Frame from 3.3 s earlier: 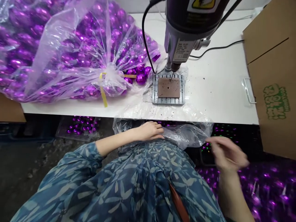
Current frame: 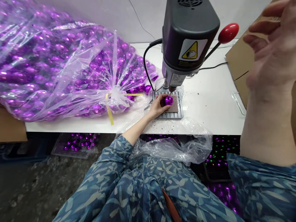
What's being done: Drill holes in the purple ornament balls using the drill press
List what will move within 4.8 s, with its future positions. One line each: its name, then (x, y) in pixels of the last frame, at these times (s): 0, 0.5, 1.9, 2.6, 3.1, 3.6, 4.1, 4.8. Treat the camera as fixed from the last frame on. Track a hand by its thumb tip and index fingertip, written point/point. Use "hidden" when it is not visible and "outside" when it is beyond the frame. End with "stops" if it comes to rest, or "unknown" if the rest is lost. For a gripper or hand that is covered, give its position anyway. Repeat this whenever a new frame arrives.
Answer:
purple ornament ball: (169, 101) (169, 100) (168, 100) (168, 100) (166, 134) hidden hidden hidden
drill press lever with red knob: (228, 33) (229, 32) (217, 87) (227, 68) (222, 57) stops
left hand: (171, 106)/(168, 96) (171, 106)/(168, 96) (172, 106)/(168, 96) (171, 106)/(168, 96) (169, 141)/(170, 131) unknown

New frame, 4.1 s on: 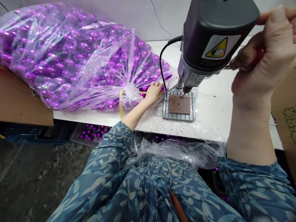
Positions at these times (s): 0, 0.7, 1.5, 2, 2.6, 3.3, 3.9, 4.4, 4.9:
purple ornament ball: (160, 88) (162, 90) (179, 99) (181, 101) (181, 102) (181, 101) (177, 101) (168, 101) (170, 108)
drill press lever with red knob: (258, 54) (255, 56) (258, 55) (256, 62) (242, 84) (234, 96) (256, 52) stops
left hand: (161, 92)/(164, 87) (157, 87)/(158, 84) (179, 104)/(177, 95) (183, 108)/(180, 97) (183, 108)/(180, 97) (183, 108)/(180, 97) (180, 106)/(173, 97) (162, 99)/(167, 97) (170, 113)/(165, 102)
right hand: (286, 0)/(259, 23) outside/(255, 23) outside/(253, 26) outside/(247, 51) (257, 66)/(242, 65) (236, 87)/(229, 83) outside/(257, 16) (266, 5)/(254, 18) (264, 6)/(258, 16)

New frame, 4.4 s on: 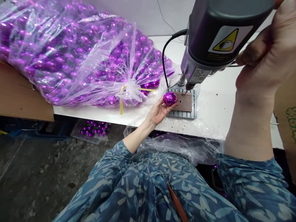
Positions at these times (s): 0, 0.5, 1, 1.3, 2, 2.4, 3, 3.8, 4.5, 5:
purple ornament ball: (170, 99) (172, 105) (172, 109) (172, 121) (172, 118) (171, 117) (169, 116) (169, 118) (201, 135) (223, 139)
drill press lever with red knob: (264, 48) (264, 48) (265, 47) (263, 48) (265, 46) (264, 47) (265, 48) (262, 47) (235, 27) (266, 26)
left hand: (164, 96)/(169, 94) (172, 110)/(167, 99) (173, 119)/(171, 103) (176, 129)/(173, 114) (176, 128)/(171, 113) (177, 128)/(171, 108) (175, 125)/(168, 109) (176, 126)/(170, 111) (202, 145)/(201, 126) (221, 149)/(217, 130)
right hand: outside/(267, 8) outside/(272, 6) outside/(273, 6) outside/(270, 9) (276, 4)/(266, 9) (277, 1)/(267, 8) (280, 0)/(267, 8) (278, 0)/(267, 8) (226, 53)/(186, 52) (216, 150)/(221, 128)

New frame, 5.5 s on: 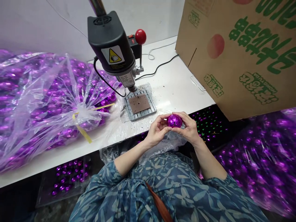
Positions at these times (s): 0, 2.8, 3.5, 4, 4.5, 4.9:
purple ornament ball: hidden (133, 97) (139, 99) stops
drill press lever with red knob: (141, 36) hidden (153, 32) (154, 38) (160, 61) (162, 75)
left hand: (173, 128)/(171, 116) (133, 98)/(130, 95) (143, 103)/(138, 96) stops

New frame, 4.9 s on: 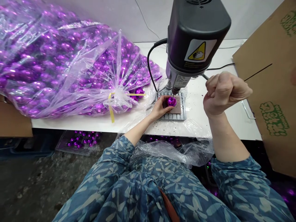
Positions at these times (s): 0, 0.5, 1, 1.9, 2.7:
purple ornament ball: (171, 102) (172, 102) (170, 102) (160, 144) (160, 145)
drill press lever with red knob: (222, 89) (217, 96) (231, 58) (218, 38) (218, 38)
gray smartphone: hidden hidden (290, 174) (263, 137) (238, 129)
left hand: (174, 107)/(171, 98) (174, 107)/(170, 98) (175, 107)/(170, 98) (159, 149)/(164, 146) (157, 151)/(164, 147)
right hand: (224, 74)/(216, 96) (211, 89)/(212, 99) (253, 26)/(227, 64) (237, 122)/(242, 119) (237, 135)/(246, 132)

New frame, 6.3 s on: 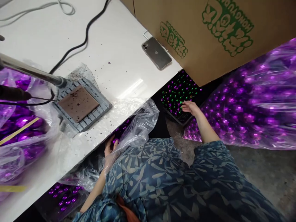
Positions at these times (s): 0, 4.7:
left hand: (118, 140)/(117, 137) (107, 136)/(112, 137)
right hand: (181, 100)/(180, 102) (139, 142)/(140, 134)

